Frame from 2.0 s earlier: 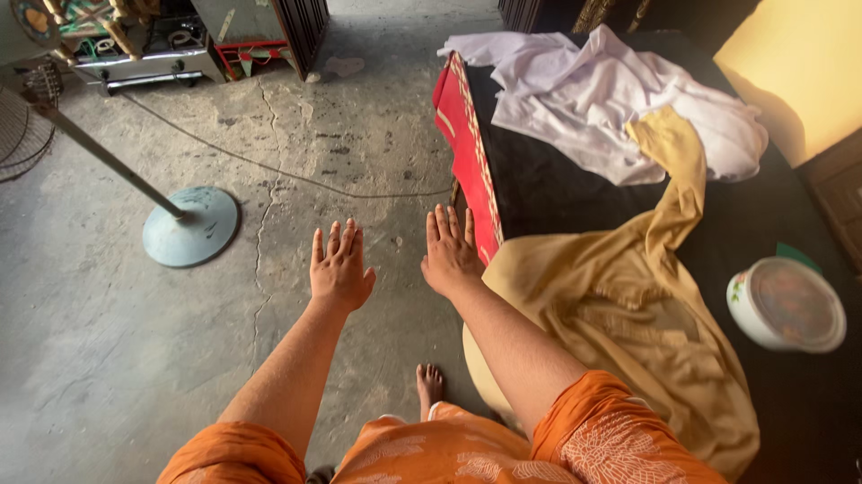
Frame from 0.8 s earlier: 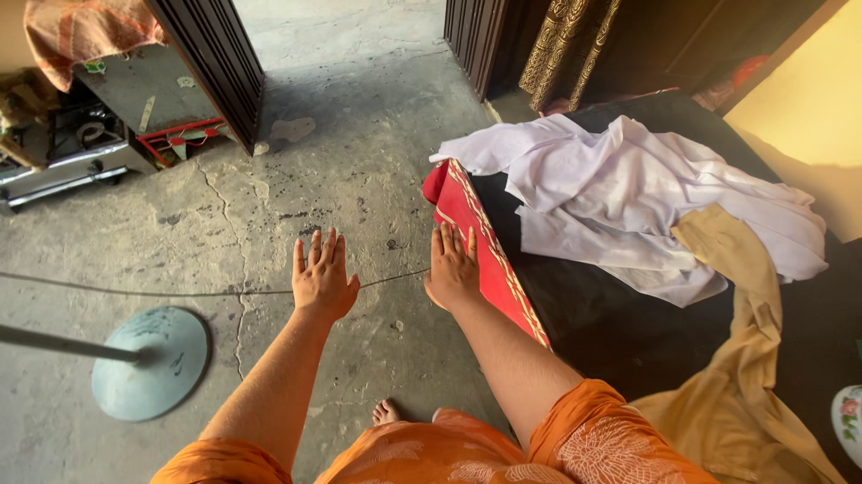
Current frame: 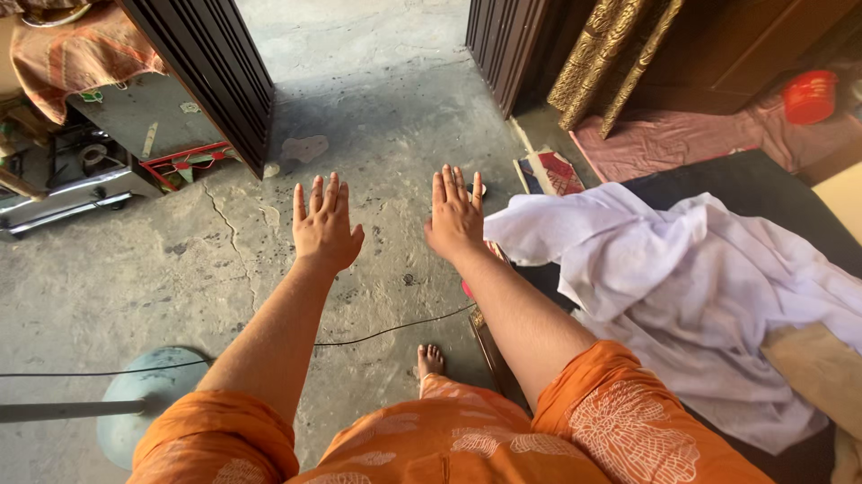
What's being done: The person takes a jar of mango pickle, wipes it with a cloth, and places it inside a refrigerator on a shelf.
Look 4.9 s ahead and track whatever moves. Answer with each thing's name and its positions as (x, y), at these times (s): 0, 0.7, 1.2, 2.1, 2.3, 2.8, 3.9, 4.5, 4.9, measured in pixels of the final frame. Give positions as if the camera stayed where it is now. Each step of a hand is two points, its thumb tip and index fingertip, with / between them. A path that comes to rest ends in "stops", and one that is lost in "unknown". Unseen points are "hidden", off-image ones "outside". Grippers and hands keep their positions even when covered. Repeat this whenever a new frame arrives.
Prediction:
left hand: (357, 228)/(340, 183) (358, 229)/(345, 185) (413, 225)/(418, 183) (541, 215)/(568, 177) (543, 207)/(573, 170) (544, 207)/(583, 174) (640, 261)/(699, 240) (693, 285)/(762, 275) (744, 296)/(829, 290)
right hand: (432, 219)/(441, 172) (406, 228)/(415, 182) (442, 249)/(465, 207) (564, 263)/(607, 238) (571, 248)/(615, 226) (561, 243)/(610, 225) (636, 299)/(703, 304) (708, 329)/(785, 349) (725, 347)/(804, 382)

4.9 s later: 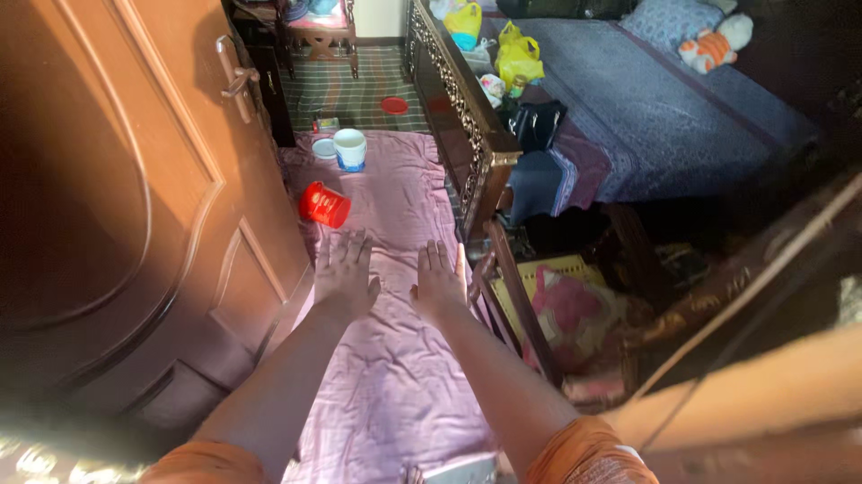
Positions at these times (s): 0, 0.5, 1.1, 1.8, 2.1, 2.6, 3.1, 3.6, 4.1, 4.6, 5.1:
left hand: (376, 281)/(365, 237) (391, 263)/(385, 218) (389, 226)/(386, 183) (425, 253)/(414, 208) (446, 268)/(434, 225) (444, 270)/(436, 229) (455, 223)/(452, 185) (475, 164)/(473, 134) (474, 140)/(472, 113) (476, 134)/(477, 112) (484, 139)/(490, 122)
right hand: (415, 289)/(428, 247) (417, 280)/(427, 238) (422, 252)/(433, 211) (465, 268)/(472, 226) (483, 277)/(489, 236) (484, 286)/(493, 246) (487, 244)/(499, 210) (496, 183)/(512, 158) (498, 157)/(506, 136) (495, 160)/(505, 142) (500, 161)/(516, 147)

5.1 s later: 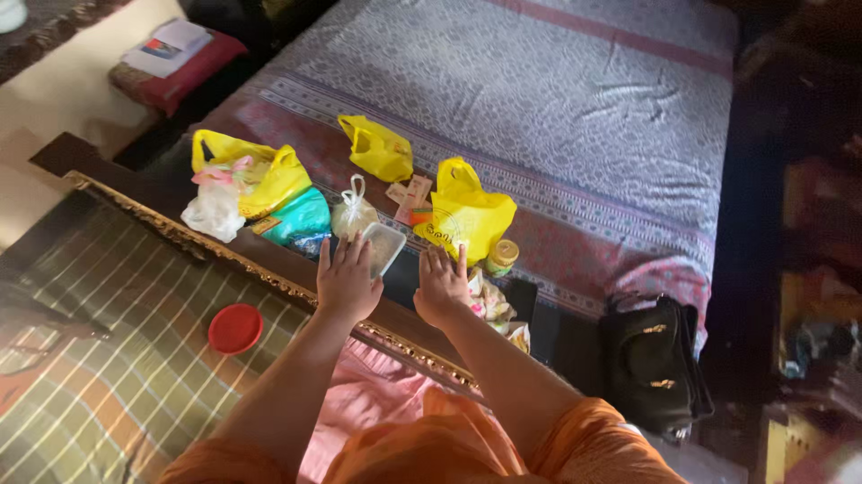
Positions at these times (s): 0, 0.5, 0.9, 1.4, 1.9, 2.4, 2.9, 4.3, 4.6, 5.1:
glass mango pickle jar with green label: (500, 261) (500, 261) (500, 261) (500, 261) (500, 261) (501, 288) (530, 251) (610, 230) (629, 236) (658, 244)
gold jar lid: (505, 251) (505, 251) (505, 251) (505, 251) (505, 251) (507, 278) (546, 233) (634, 221) (650, 228) (674, 238)
cream floral cloth: (496, 309) (496, 309) (496, 309) (496, 309) (496, 309) (496, 309) (496, 309) (544, 312) (596, 312) (616, 361)
left hand: (377, 278)/(364, 240) (414, 278)/(408, 239) (419, 289)/(415, 254) (424, 288)/(425, 254) (424, 312)/(427, 277) (432, 348)/(439, 306) (460, 360)/(457, 328) (489, 306)/(496, 259) (548, 332)/(564, 263) (532, 288)/(546, 226)
right hand: (420, 290)/(426, 250) (447, 298)/(456, 263) (455, 300)/(467, 268) (453, 302)/(468, 272) (462, 327)/(479, 296) (466, 367)/(476, 333) (452, 338)/(470, 311) (552, 314)/(559, 312) (532, 304)/(556, 269) (581, 315)/(584, 297)

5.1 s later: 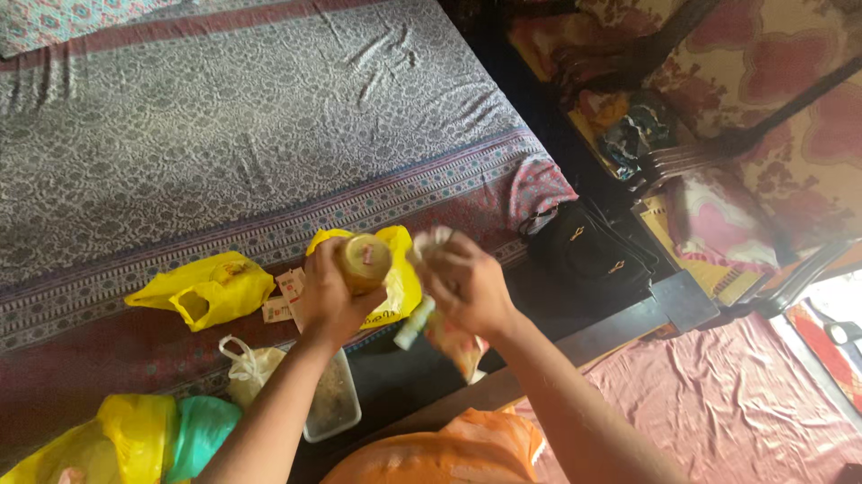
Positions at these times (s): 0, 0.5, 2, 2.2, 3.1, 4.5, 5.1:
glass mango pickle jar with green label: (364, 266) (358, 254) (301, 180) (279, 192) (278, 206) (333, 182) (334, 190)
gold jar lid: (366, 257) (361, 243) (293, 170) (263, 183) (261, 200) (325, 167) (325, 176)
cream floral cloth: (446, 307) (401, 260) (306, 253) stops
left hand: (382, 288)/(346, 242) (396, 274)/(357, 231) (377, 203)/(363, 224) (422, 214)/(419, 245) (406, 236)/(399, 245) (285, 175)/(284, 163) (280, 188)/(257, 170)
right hand: (419, 281)/(410, 268) (389, 285)/(381, 257) (305, 214)/(321, 180) (292, 222)/(303, 184) (295, 237)/(303, 193) (325, 217)/(348, 183) (326, 226)/(349, 192)

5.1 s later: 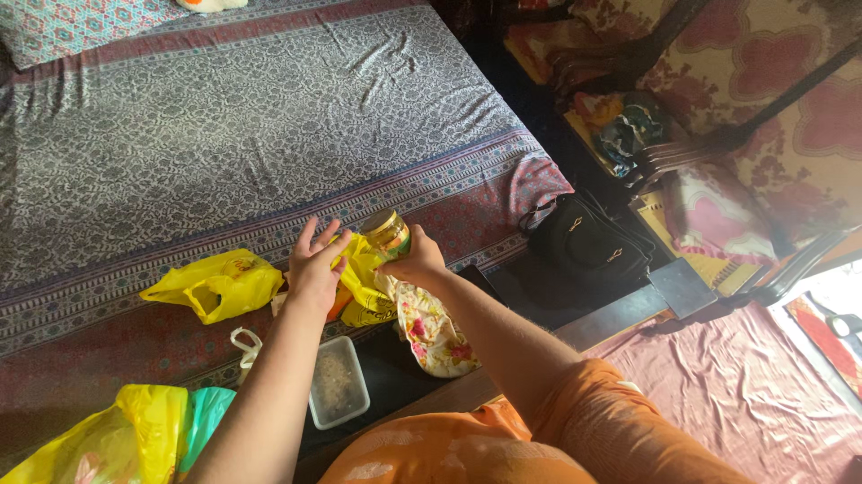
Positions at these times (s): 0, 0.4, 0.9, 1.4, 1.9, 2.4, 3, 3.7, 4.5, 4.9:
glass mango pickle jar with green label: (389, 237) (387, 233) (358, 267) (348, 286) (338, 294) (347, 279) (374, 328) (384, 333) (362, 332) (339, 320)
gold jar lid: (381, 223) (381, 217) (364, 232) (357, 257) (362, 260) (367, 263) (406, 274) (450, 286) (438, 280) (408, 260)
left hand: (343, 237)/(319, 219) (334, 245)/(341, 242) (331, 246)/(349, 244) (332, 262)/(348, 253) (334, 271)/(348, 265) (316, 264)/(328, 257) (368, 299)/(385, 296) (363, 312)/(390, 303) (341, 313)/(375, 298) (315, 302)/(346, 286)
right hand: (382, 271)/(402, 237) (374, 268)/(395, 240) (341, 244)/(378, 193) (341, 247)/(363, 245) (338, 273)/(348, 267) (355, 239)/(388, 246) (370, 303)/(379, 289) (465, 257)/(433, 263) (461, 230)/(414, 258) (418, 217)/(383, 232)

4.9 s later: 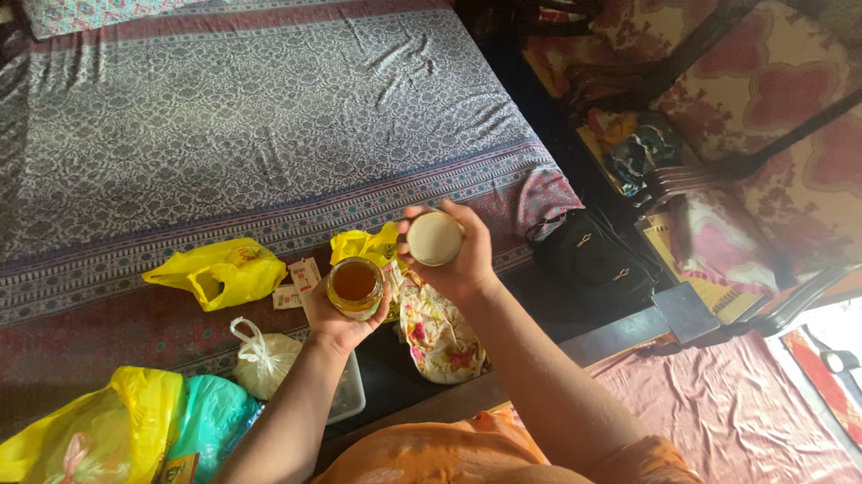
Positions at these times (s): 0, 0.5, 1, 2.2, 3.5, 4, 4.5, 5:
glass mango pickle jar with green label: (356, 288) (345, 279) (355, 279) (365, 270) (356, 269) (363, 283) (372, 282) (376, 254)
gold jar lid: (434, 238) (345, 257) hidden hidden (348, 235) (351, 252) (362, 251) hidden
cream floral cloth: (439, 336) (439, 336) (439, 336) (439, 336) (440, 320) (457, 323) (469, 340) (414, 271)
left hand: (335, 267)/(366, 256) (328, 255)/(356, 248) (345, 249)/(366, 247) (365, 235)/(389, 242) (315, 238)/(379, 251) (328, 262)/(372, 264) (334, 261)/(383, 269) (356, 218)/(410, 218)
right hand: (450, 198)/(414, 208) (328, 289)/(324, 241) (348, 282)/(339, 253) (367, 274)/(368, 255) (407, 275)/(426, 271) (417, 349)/(413, 334) (428, 332)/(443, 324) (379, 241)/(380, 225)

